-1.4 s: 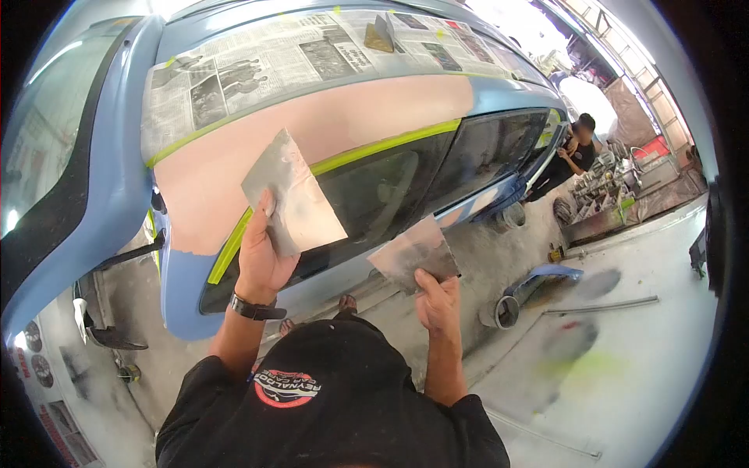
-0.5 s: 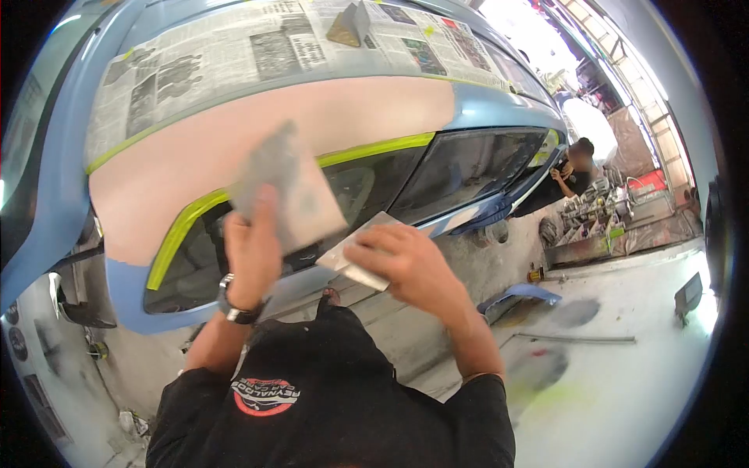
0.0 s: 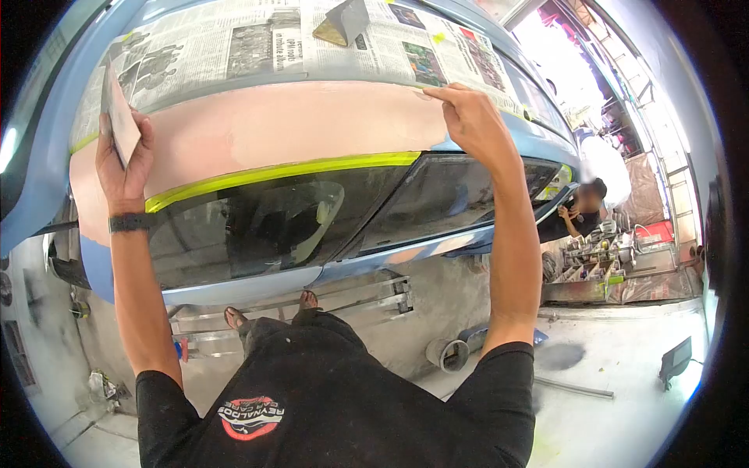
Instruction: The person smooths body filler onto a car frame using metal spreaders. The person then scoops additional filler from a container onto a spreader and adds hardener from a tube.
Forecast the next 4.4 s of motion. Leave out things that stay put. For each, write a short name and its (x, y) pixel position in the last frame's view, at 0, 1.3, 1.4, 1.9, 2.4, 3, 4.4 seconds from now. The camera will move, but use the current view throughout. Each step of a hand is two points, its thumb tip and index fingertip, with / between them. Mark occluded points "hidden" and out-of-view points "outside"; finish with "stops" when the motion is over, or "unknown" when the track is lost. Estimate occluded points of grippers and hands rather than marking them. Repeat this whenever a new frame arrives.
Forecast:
large metal spreader: (118, 115) (129, 110) stops
small metal spreader: (435, 91) (411, 93) (413, 100) (420, 100) (416, 102) (432, 136) (429, 106)
left hand: (103, 123)/(122, 99) (116, 113)/(138, 89) stops
right hand: (449, 103)/(431, 90) (440, 105)/(421, 90) (440, 110)/(423, 96) (447, 111)/(428, 95) (441, 115)/(423, 96) (451, 155)/(439, 128) (451, 122)/(440, 100)

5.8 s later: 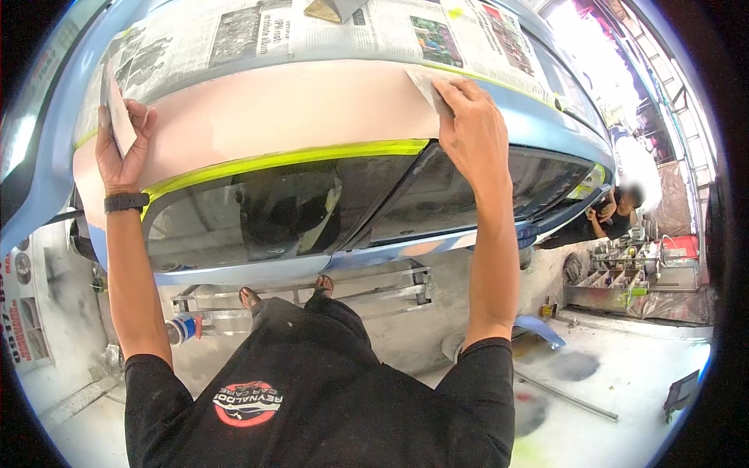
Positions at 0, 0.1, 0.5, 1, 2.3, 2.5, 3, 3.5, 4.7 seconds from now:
large metal spreader: (118, 108) (117, 109) (116, 109) (117, 110) (321, 190) (327, 198) (251, 248) (230, 363) (226, 348)
small metal spreader: (428, 89) (423, 106) (422, 152) (438, 141) (438, 223) (397, 240) (475, 92) (450, 113) (446, 74)
left hand: (103, 115)/(120, 91) (102, 116)/(121, 91) (102, 115)/(119, 92) (102, 115)/(120, 90) (295, 192)/(321, 198) (319, 204)/(346, 226) (238, 265)/(230, 270) (231, 361)/(228, 362) (225, 346)/(225, 354)
right hand: (451, 117)/(441, 82) (444, 132)/(431, 95) (420, 171)/(412, 141) (435, 161)/(430, 129) (444, 260)/(436, 218) (412, 268)/(392, 233) (501, 113)/(480, 93) (474, 117)/(459, 98) (480, 94)/(463, 75)

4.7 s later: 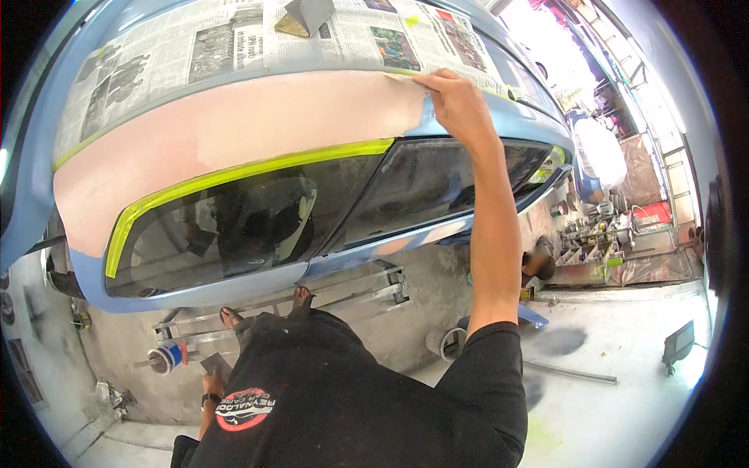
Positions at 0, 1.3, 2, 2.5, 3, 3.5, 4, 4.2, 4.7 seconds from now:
large metal spreader: (217, 367) (208, 372) (205, 366) (203, 366) (201, 364) (208, 363) (197, 309) (191, 289) (205, 291)
small metal spreader: (406, 78) (421, 132) (416, 89) (410, 77) (417, 141) (441, 189) (326, 287) (324, 293) (249, 313)
left hand: (215, 365)/(216, 374) (216, 375)/(210, 368) (214, 371)/(210, 371) (210, 368)/(204, 371) (204, 366)/(202, 369) (205, 357)/(205, 364) (198, 318)/(197, 324) (187, 301)/(191, 302) (201, 296)/(215, 292)
right hand: (437, 92)/(421, 78) (429, 152)/(415, 124) (436, 102)/(425, 84) (437, 96)/(423, 80) (419, 159)/(411, 133) (447, 209)/(445, 186) (332, 304)/(321, 289) (329, 302)/(323, 284) (257, 343)/(240, 316)

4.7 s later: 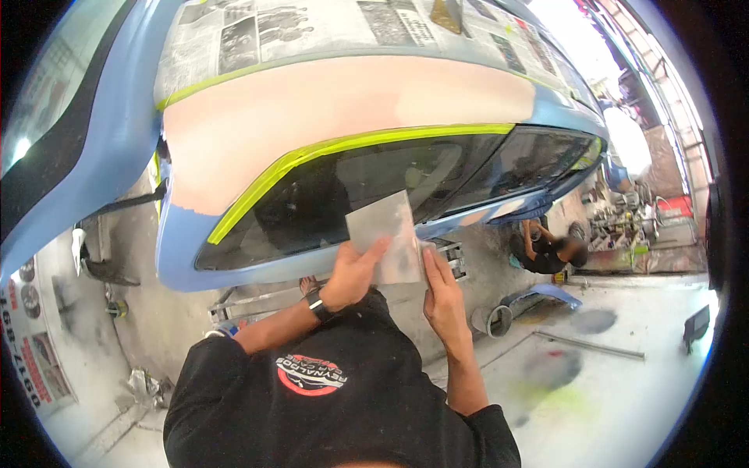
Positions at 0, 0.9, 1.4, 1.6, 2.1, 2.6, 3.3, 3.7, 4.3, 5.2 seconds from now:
large metal spreader: (385, 239) (331, 242) (296, 255) (292, 258) (255, 358) (262, 357) (267, 348) stops
small metal spreader: (426, 257) (507, 158) (455, 238) (427, 277) (410, 285) (399, 277) (520, 67) (480, 57) (521, 66) (309, 46)
left hand: (386, 242)/(392, 239) (325, 245)/(332, 241) (292, 260)/(297, 260) (293, 268)/(286, 266) (261, 356)/(253, 351) (266, 363)/(263, 361) (268, 345)/(265, 347) (269, 339)/(269, 344) (261, 344)/(262, 345) (264, 344)/(266, 349)
right hand: (430, 286)/(420, 260) (531, 173)/(524, 166) (464, 243)/(462, 238) (432, 280)/(432, 277) (413, 290)/(411, 286) (406, 280)/(402, 275) (539, 79)/(524, 69) (504, 60)/(483, 55) (537, 69)/(521, 63) (336, 31)/(335, 34)

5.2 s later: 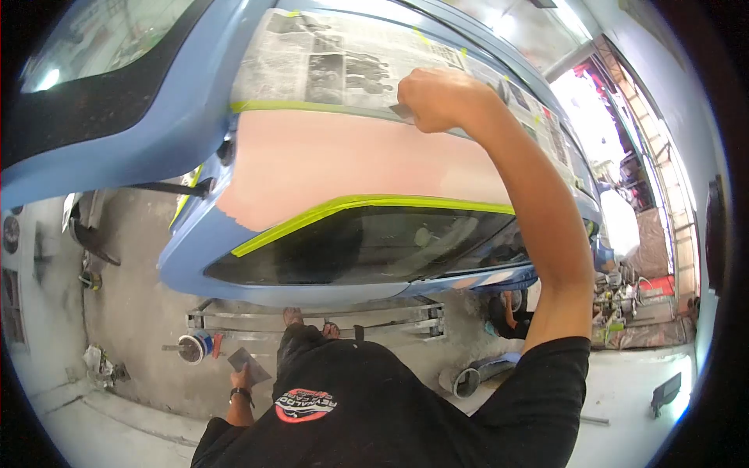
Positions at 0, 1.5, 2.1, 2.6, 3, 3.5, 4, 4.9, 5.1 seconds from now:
large metal spreader: (248, 367) (255, 375) (297, 303) (317, 315) (239, 377) (242, 360) (249, 359) stops
small metal spreader: (401, 112) (379, 324) (396, 315) (395, 326) (355, 329) (341, 342) (286, 357) (258, 392) (258, 386)
left hand: (247, 362)/(246, 367) (256, 375)/(252, 376) (297, 320)/(288, 307) (310, 320)/(315, 314) (227, 381)/(231, 376) (231, 359)/(224, 348) (244, 358)/(244, 353) (245, 371)/(252, 366) (246, 373)/(248, 366)
right hand: (430, 109)/(424, 109) (390, 326)/(388, 323) (406, 322)/(404, 319) (404, 330)/(401, 323) (364, 330)/(362, 327) (349, 342)/(340, 338) (292, 358)/(295, 353) (261, 397)/(259, 391) (261, 391)/(258, 385)

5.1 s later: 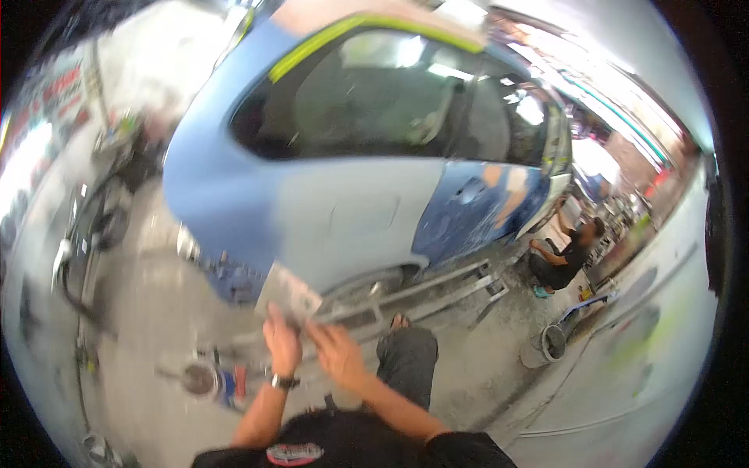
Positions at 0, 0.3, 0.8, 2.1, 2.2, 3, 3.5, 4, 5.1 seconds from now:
large metal spreader: (288, 297) (285, 317) (284, 320) (279, 302) (294, 311) (285, 298) (286, 302) (336, 324) (302, 322)
small metal spreader: (310, 331) (308, 325) (287, 338) (287, 330) (303, 323) (294, 326) (297, 332) (347, 289) (341, 321)
left hand: (285, 313)/(286, 316) (278, 322)/(291, 341) (282, 328)/(291, 331) (254, 310)/(280, 287) (266, 316)/(292, 293) (265, 305)/(285, 283) (269, 304)/(291, 285) (332, 337)/(330, 327) (314, 338)/(310, 332)
right hand: (319, 350)/(310, 321) (317, 336)/(302, 313) (310, 349)/(291, 335) (306, 342)/(296, 320) (310, 330)/(303, 308) (308, 331)/(305, 311) (311, 343)/(306, 324) (354, 277)/(351, 286) (343, 313)/(344, 322)

